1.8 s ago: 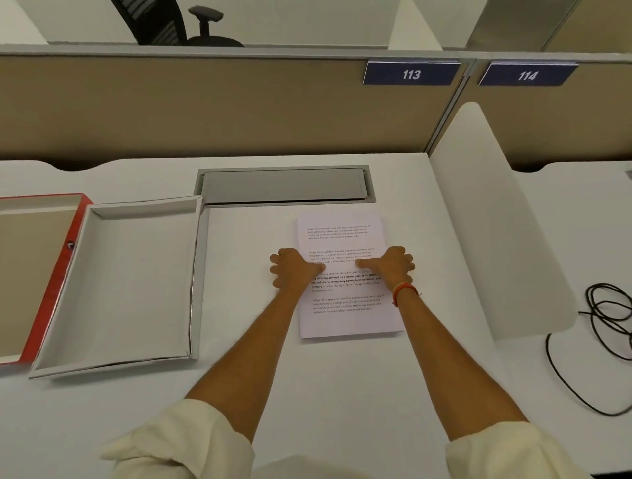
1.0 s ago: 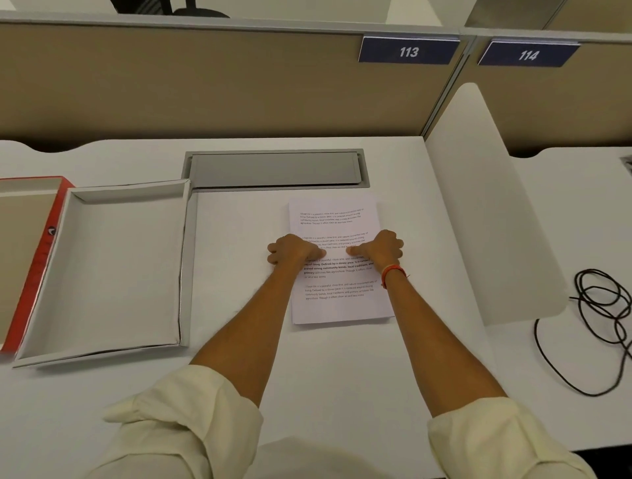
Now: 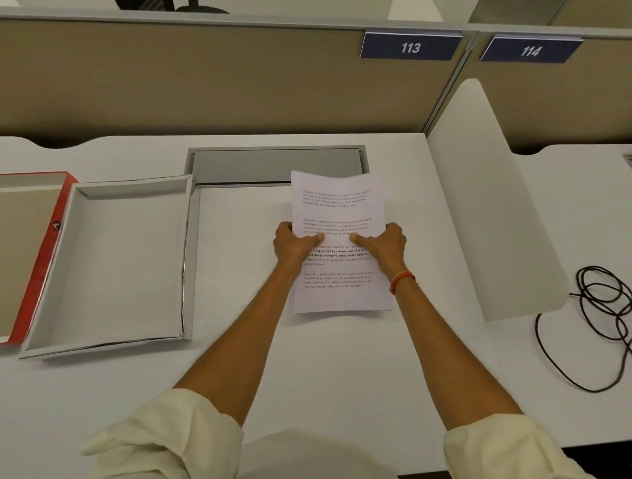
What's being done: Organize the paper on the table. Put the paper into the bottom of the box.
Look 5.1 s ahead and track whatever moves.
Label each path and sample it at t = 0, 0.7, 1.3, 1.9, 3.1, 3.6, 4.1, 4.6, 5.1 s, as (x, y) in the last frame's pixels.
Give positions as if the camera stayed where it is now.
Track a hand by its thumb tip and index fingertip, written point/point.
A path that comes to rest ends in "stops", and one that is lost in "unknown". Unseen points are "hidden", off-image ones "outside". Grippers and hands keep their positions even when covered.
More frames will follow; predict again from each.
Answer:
stack of printed white paper: (339, 244) (342, 206) (343, 213) (334, 205) (174, 245) (93, 251) (99, 255) (101, 257) (105, 258)
left hand: (323, 234)/(301, 229) (322, 209)/(298, 189) (324, 219)/(294, 194) (319, 208)/(291, 188) (168, 233)/(149, 217) (91, 241)/(76, 225) (91, 247)/(77, 229) (93, 250)/(77, 230) (96, 253)/(81, 233)
right hand: (351, 234)/(375, 230) (358, 212)/(390, 193) (353, 219)/(386, 201) (344, 206)/(375, 194) (195, 230)/(232, 217) (117, 237)/(160, 221) (134, 246)/(162, 229) (143, 249)/(160, 238) (149, 251)/(164, 239)

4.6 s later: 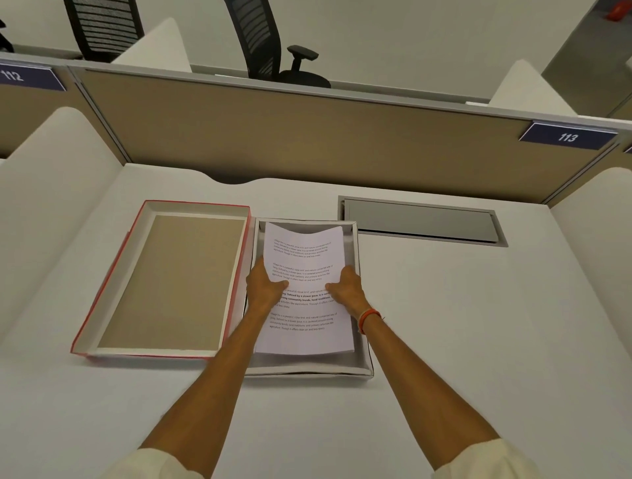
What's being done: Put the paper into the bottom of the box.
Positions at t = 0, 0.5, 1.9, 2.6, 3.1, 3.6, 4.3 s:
left hand: (289, 281)/(274, 261) (290, 284)/(274, 264) (286, 293)/(266, 273) (286, 285)/(266, 269) (285, 285)/(265, 269) (303, 308)/(305, 309) (316, 341)/(311, 329)
right hand: (327, 286)/(337, 277) (330, 288)/(338, 278) (339, 296)/(346, 290) (336, 299)/(343, 289) (335, 300)/(344, 289) (329, 251)/(337, 239) (321, 238)/(312, 227)

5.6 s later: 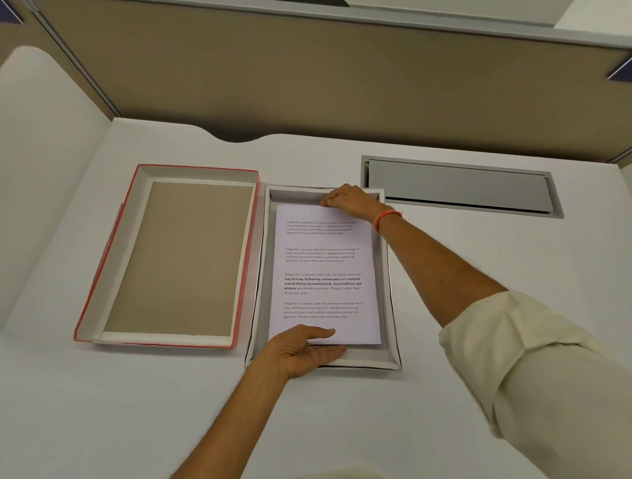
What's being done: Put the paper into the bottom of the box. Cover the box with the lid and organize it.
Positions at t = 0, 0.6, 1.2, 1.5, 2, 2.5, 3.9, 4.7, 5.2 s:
stack of printed white paper: (325, 272) (314, 282) (314, 282) (314, 282) (314, 282) (314, 282) hidden hidden hidden
red-edged cardboard box lid: (179, 253) (179, 253) (190, 255) (178, 249) (180, 229) (203, 249) (327, 274) stops
left hand: (337, 343)/(334, 331) (240, 285)/(233, 275) (101, 297)/(91, 288) (69, 293)/(69, 281) (71, 255)/(76, 260) (152, 236)/(183, 245) (259, 262)/(251, 239) (293, 253)/(270, 217) (303, 263)/(281, 229)
right hand: (330, 203)/(324, 207) (300, 202)/(292, 193) (219, 282)/(219, 257) (186, 284)/(192, 265) (75, 215)/(85, 227) (232, 201)/(226, 206) (397, 279)/(399, 266) (364, 260)/(385, 229) (347, 263)/(368, 235)

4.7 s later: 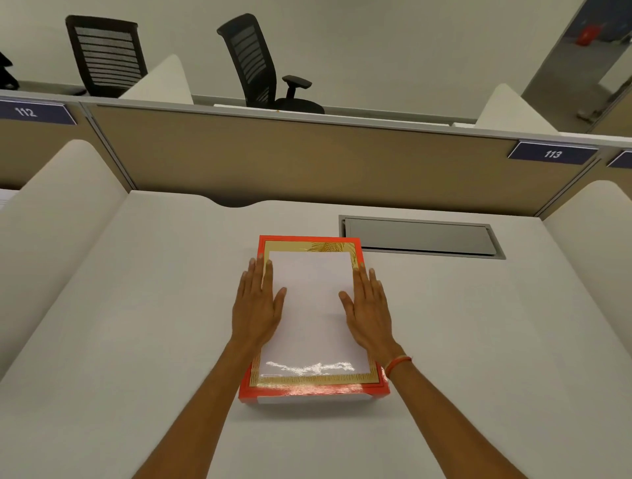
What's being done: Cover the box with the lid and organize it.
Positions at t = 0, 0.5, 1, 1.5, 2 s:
left hand: (286, 286)/(266, 260) (294, 296)/(274, 272) (294, 300)/(276, 276) (294, 300)/(276, 277) (315, 293)/(298, 267)
right hand: (344, 292)/(359, 267) (331, 298)/(347, 274) (331, 303)/(347, 278) (331, 303)/(347, 278) (357, 297)/(372, 271)

